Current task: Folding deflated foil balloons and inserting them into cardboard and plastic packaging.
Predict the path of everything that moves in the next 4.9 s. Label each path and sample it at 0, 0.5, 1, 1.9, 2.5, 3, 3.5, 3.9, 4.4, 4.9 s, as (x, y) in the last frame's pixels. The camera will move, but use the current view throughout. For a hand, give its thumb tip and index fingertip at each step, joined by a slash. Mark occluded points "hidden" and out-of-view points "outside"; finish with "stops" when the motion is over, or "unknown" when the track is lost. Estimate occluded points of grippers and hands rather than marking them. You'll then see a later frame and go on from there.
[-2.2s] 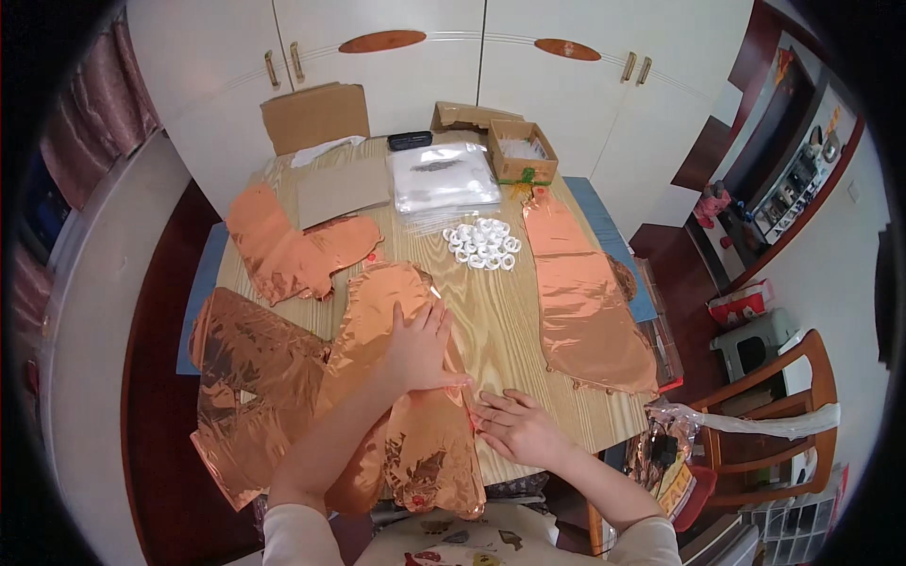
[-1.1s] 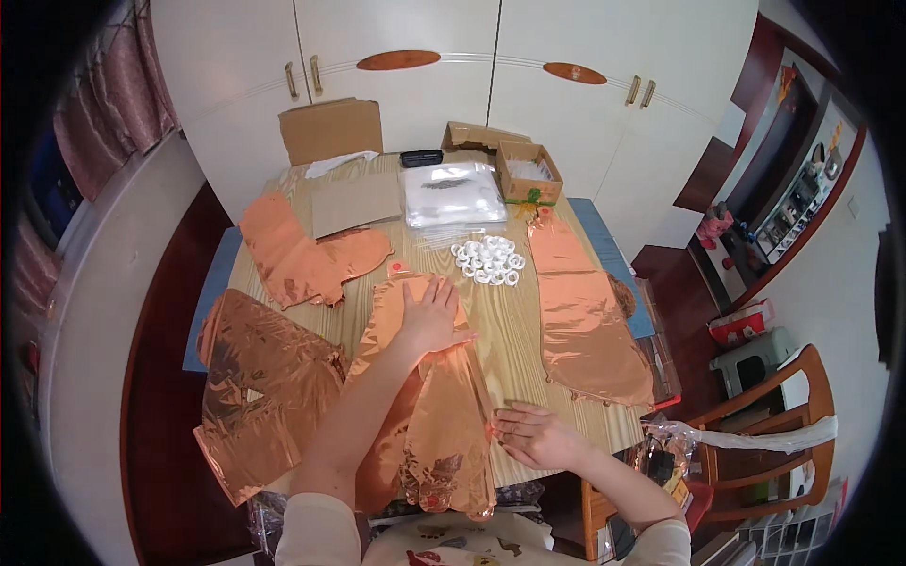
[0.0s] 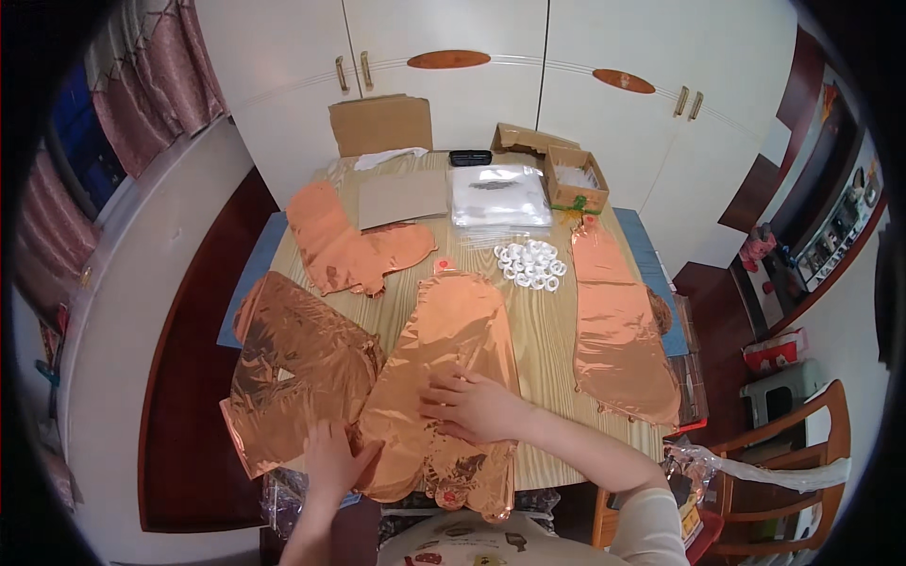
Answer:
rose-gold foil balloon: (444, 385) (453, 382) (466, 383) (485, 380) stops
left hand: (375, 444)/(346, 434) (371, 438)/(354, 440) (400, 431)/(386, 408) (466, 393)/(457, 340) (462, 364)/(443, 306) (467, 385)/(459, 320) (455, 383)/(452, 314) (457, 385)/(453, 315) (456, 357)/(441, 302) (467, 364)/(441, 306)
right hand: (443, 429)/(423, 407) (456, 425)/(436, 405) (462, 421)/(445, 402) (498, 399)/(496, 391) (496, 396)/(493, 389) (495, 397)/(492, 389) (468, 420)/(455, 401) (468, 453)/(443, 436) (478, 457)/(454, 433) (497, 309)/(506, 288)

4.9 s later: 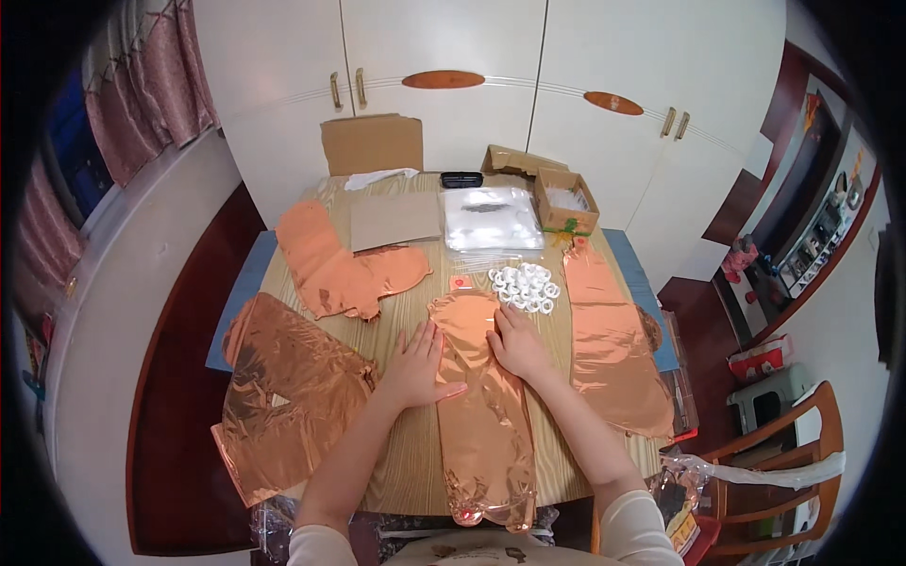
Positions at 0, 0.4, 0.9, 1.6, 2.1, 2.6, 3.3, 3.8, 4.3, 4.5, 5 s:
left hand: (463, 386)/(434, 329) (460, 386)/(430, 328) (456, 387)/(435, 330) (447, 376)/(422, 317) (472, 416)/(461, 361) (478, 423)/(472, 365) (478, 427)/(483, 375) (479, 427)/(483, 377) (477, 426)/(480, 376) (476, 425)/(478, 375) (519, 383)/(509, 339)
right hand: (491, 332)/(498, 311) (488, 335)/(493, 313) (470, 432)/(460, 394) (480, 476)/(462, 437) (488, 471)/(471, 436) (500, 399)/(495, 370) (499, 383)/(491, 354) (495, 340)/(487, 313) (519, 433)/(509, 396) (521, 452)/(509, 416) (521, 454)/(510, 420)

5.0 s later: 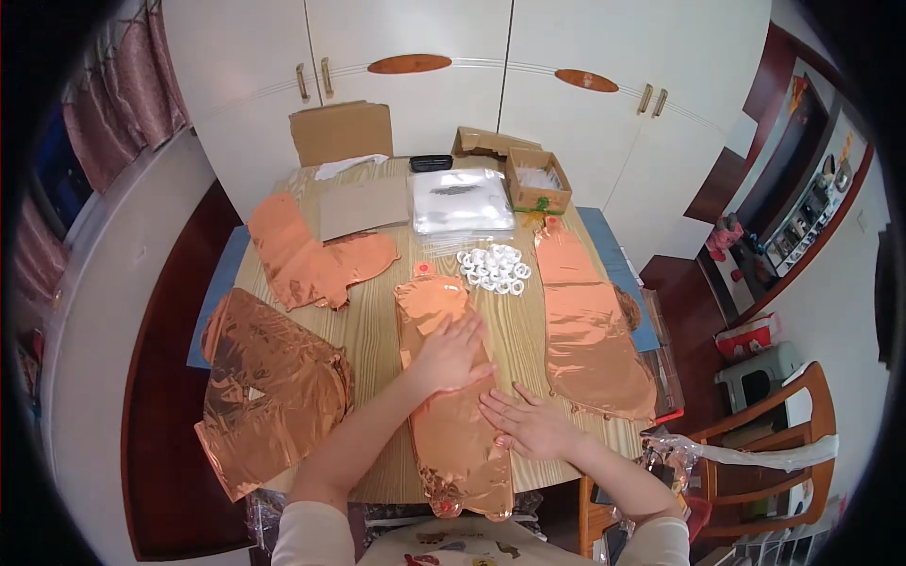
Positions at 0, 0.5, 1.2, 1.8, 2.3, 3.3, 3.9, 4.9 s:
rose-gold foil balloon: (454, 391) (454, 382) (443, 381) (436, 406) stops
cardboard insert card with FALL print: (362, 207) (376, 202) (359, 202) (429, 388) (411, 412) (413, 421) (404, 411) (446, 391)
grey cardboard insert card: hidden hidden hidden hidden hidden (382, 436) (375, 403) (260, 391)
left hand: (492, 367)/(481, 322) (405, 248)/(400, 246) (334, 236)/(332, 237) (396, 430)/(393, 416) (375, 458)/(375, 421) (411, 473)/(399, 430) (362, 457)/(354, 438) (414, 420)/(435, 402)
right hand: (497, 439)/(484, 405) (508, 438)/(497, 403) (504, 441)/(492, 405) (513, 410)/(501, 398) (479, 454)/(468, 426) (442, 472)/(419, 437) (451, 437)/(446, 419) (479, 476)/(470, 447)

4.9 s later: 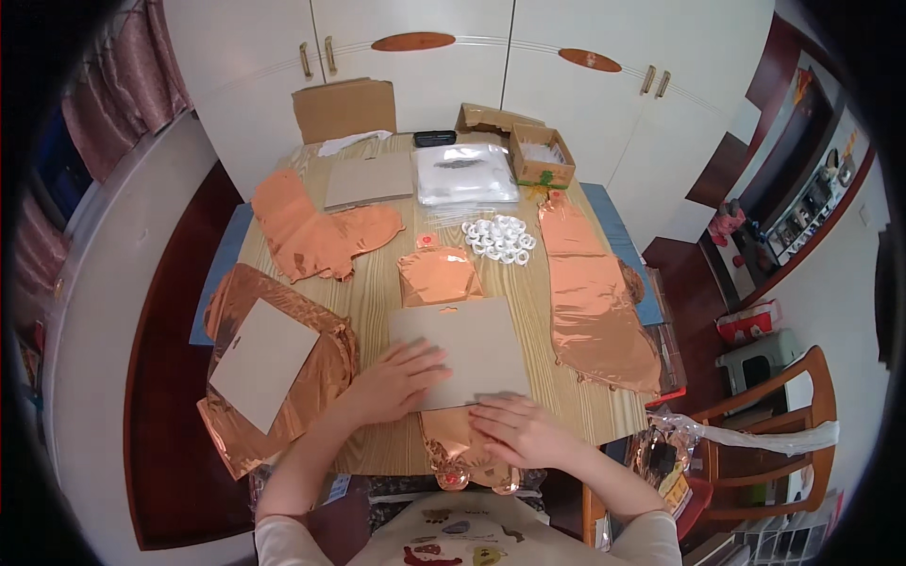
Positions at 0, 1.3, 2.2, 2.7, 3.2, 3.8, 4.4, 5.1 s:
rose-gold foil balloon: (456, 365) (471, 398) (469, 400) (460, 376) (458, 347) (459, 347) (453, 345) (455, 366)
cardboard insert card with FALL print: (457, 352) (463, 364) (460, 360) (455, 352) (455, 352) (455, 352) (453, 364) (453, 388)
left hand: (422, 390)/(443, 371) (422, 470)/(431, 410) (431, 465)/(435, 421) (422, 425)/(417, 415) (428, 399)/(415, 396) (428, 391)/(413, 388) (488, 470)/(474, 414) (492, 497)/(490, 436)
right hand: (487, 447)/(478, 417) (530, 483)/(512, 423) (519, 449)/(503, 404) (507, 416)/(514, 396) (502, 389)/(507, 376) (503, 385)/(509, 370) (498, 391)/(499, 369) (499, 420)/(501, 396)

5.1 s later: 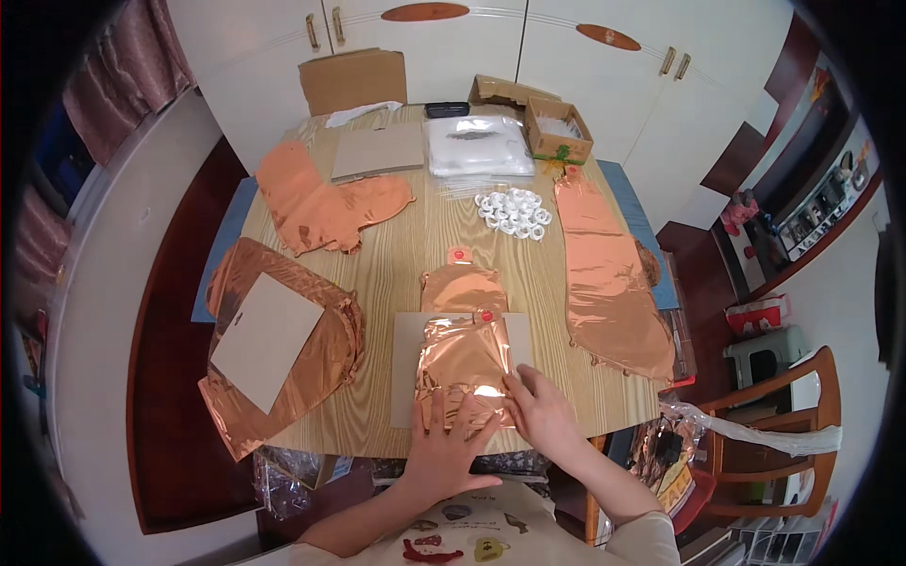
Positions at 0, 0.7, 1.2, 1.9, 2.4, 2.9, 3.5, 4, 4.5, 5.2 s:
cardboard insert card with FALL print: (462, 368) (463, 369) (463, 369) (462, 368) (461, 388) (466, 387) (463, 386) (467, 389) (559, 217) (531, 294)
left hand: (498, 482)/(498, 419) (495, 484)/(499, 423) (494, 483)/(500, 423) (481, 468)/(472, 400) (486, 489)/(481, 420) (490, 484)/(483, 420) (488, 485)/(480, 418) (487, 484)/(478, 420) (488, 484)/(480, 419) (492, 490)/(468, 428)
right hand: (508, 403)/(510, 377) (504, 327)/(498, 297) (476, 383)/(477, 333) (476, 376)/(487, 323) (487, 372)/(490, 330) (429, 380)/(422, 346) (446, 319)/(441, 285) (511, 340)/(515, 330) (637, 226)/(635, 228) (566, 370)/(558, 339)

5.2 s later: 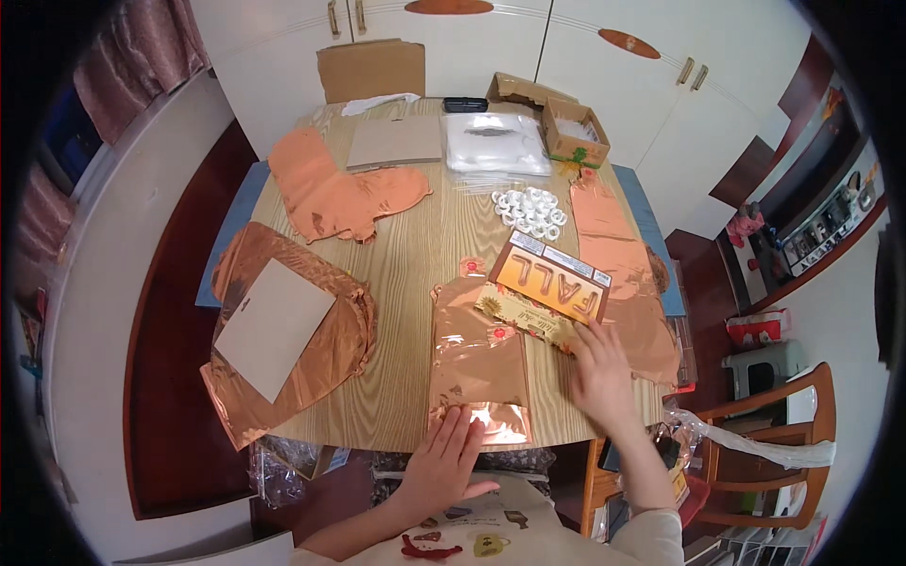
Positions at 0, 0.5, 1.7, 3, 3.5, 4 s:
rose-gold foil balloon: (478, 358) (481, 357) (479, 361) (480, 359) (478, 358) (481, 382)
cardboard insert card with FALL print: (545, 293) (543, 292) (543, 292) (541, 286) (539, 283) (521, 335)
left hand: (497, 487)/(477, 424) (497, 485)/(491, 426) (496, 486)/(498, 429) (497, 485)/(498, 429) (497, 485)/(491, 427) (451, 468)/(408, 404)
right hand: (576, 370)/(570, 339) (481, 396)/(494, 353) (431, 329)/(445, 323) (518, 315)/(524, 261) (532, 331)/(515, 302) (544, 393)/(548, 376)

